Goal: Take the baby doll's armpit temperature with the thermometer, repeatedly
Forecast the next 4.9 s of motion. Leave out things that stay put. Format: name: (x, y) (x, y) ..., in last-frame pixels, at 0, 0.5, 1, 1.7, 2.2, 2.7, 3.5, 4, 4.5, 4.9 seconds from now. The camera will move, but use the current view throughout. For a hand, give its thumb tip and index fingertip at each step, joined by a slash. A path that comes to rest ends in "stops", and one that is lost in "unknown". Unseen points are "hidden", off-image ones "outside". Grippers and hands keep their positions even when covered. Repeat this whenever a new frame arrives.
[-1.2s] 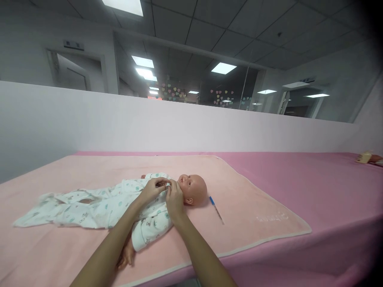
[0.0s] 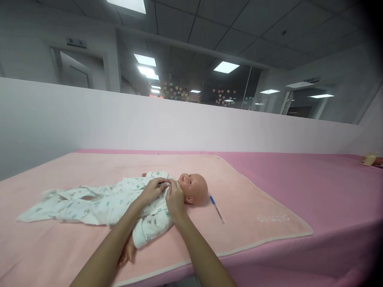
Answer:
left hand: (168, 184)/(172, 182) (168, 184)/(171, 182) (167, 185)/(170, 184) (166, 184)/(170, 182) (164, 185)/(168, 185) (166, 185)/(167, 188) (166, 182)/(167, 189) (166, 184)/(165, 187) (149, 181)/(150, 187) (151, 186)/(154, 188)
right hand: (172, 187)/(167, 180) (172, 186)/(167, 179) (172, 187)/(167, 180) (173, 185)/(168, 179) (172, 186)/(166, 183) (172, 185)/(168, 183) (169, 188)/(166, 186) (171, 188)/(167, 183) (163, 189)/(158, 185) (156, 188)/(154, 187)

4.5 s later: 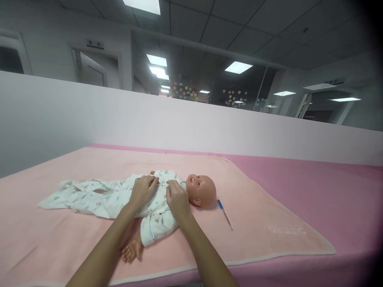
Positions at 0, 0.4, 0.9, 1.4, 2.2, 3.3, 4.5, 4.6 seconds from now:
left hand: (157, 178)/(158, 185) (159, 183)/(162, 186) (160, 182)/(162, 186) (161, 182)/(164, 183) (159, 181)/(166, 180) (159, 184)/(164, 185) (157, 185)/(163, 182) (157, 186)/(162, 182)

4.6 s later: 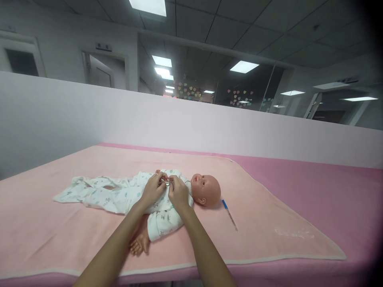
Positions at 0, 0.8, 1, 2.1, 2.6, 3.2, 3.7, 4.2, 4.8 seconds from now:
left hand: (163, 184)/(168, 180) (163, 185)/(168, 183) (166, 185)/(169, 184) (167, 181)/(170, 179) (164, 180)/(164, 182) (154, 176)/(154, 185) (151, 183)/(153, 187) (151, 181)/(153, 185) (150, 182)/(157, 182)
right hand: (173, 184)/(168, 180) (173, 184)/(169, 180) (174, 183)/(169, 180) (170, 185)/(168, 178) (170, 186)/(168, 177) (162, 186)/(160, 182) (160, 186)/(157, 187) (156, 187)/(153, 187) (157, 186)/(153, 180)

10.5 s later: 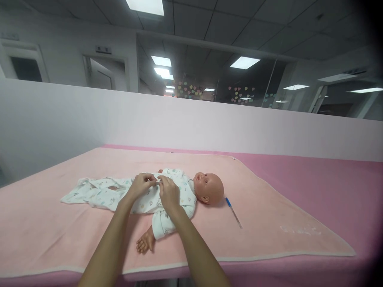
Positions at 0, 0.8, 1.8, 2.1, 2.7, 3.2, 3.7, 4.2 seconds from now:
thermometer with blue cap: (233, 212) (233, 212) (233, 212) (233, 212) (233, 212) (233, 212) (232, 212) (256, 199)
left hand: (155, 182)/(157, 184) (156, 182)/(157, 185) (155, 181)/(157, 186) (153, 181)/(156, 181) (142, 173)/(143, 170) (160, 174)/(150, 187) (153, 173)/(154, 182) (156, 176)/(159, 173)
right hand: (161, 183)/(157, 177) (162, 182)/(159, 178) (159, 187)/(157, 179) (159, 185)/(157, 179) (191, 190)/(188, 187) (207, 179)/(205, 174) (242, 223)/(243, 227) (266, 212)/(264, 216)

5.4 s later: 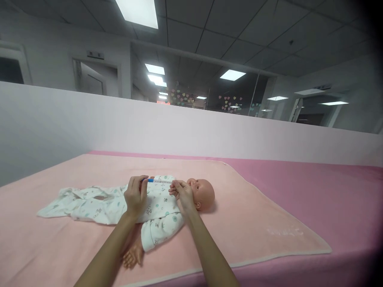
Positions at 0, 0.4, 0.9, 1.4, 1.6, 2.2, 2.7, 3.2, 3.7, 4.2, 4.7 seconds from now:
thermometer with blue cap: (160, 181) (161, 183) (161, 184) (161, 185) (161, 185) (161, 185) (160, 186) (159, 182) (181, 165) (200, 190) hidden
left hand: (146, 180)/(148, 178) (144, 183)/(148, 182) (145, 184)/(150, 182) (146, 184)/(150, 185) (145, 184)/(150, 187) (145, 184)/(149, 187) (144, 184)/(149, 187) (146, 183)/(149, 177) (148, 184)/(152, 179) (150, 184)/(153, 183) (151, 186)/(154, 186)
right hand: (175, 180)/(174, 183) (177, 181)/(176, 184) (180, 180)/(178, 185) (179, 180)/(178, 186) (179, 181)/(178, 186) (178, 182)/(178, 183) (174, 183)/(173, 184) (176, 172)/(175, 177) (205, 156)/(205, 162) (205, 162)/(200, 172) (184, 173)/(187, 181)

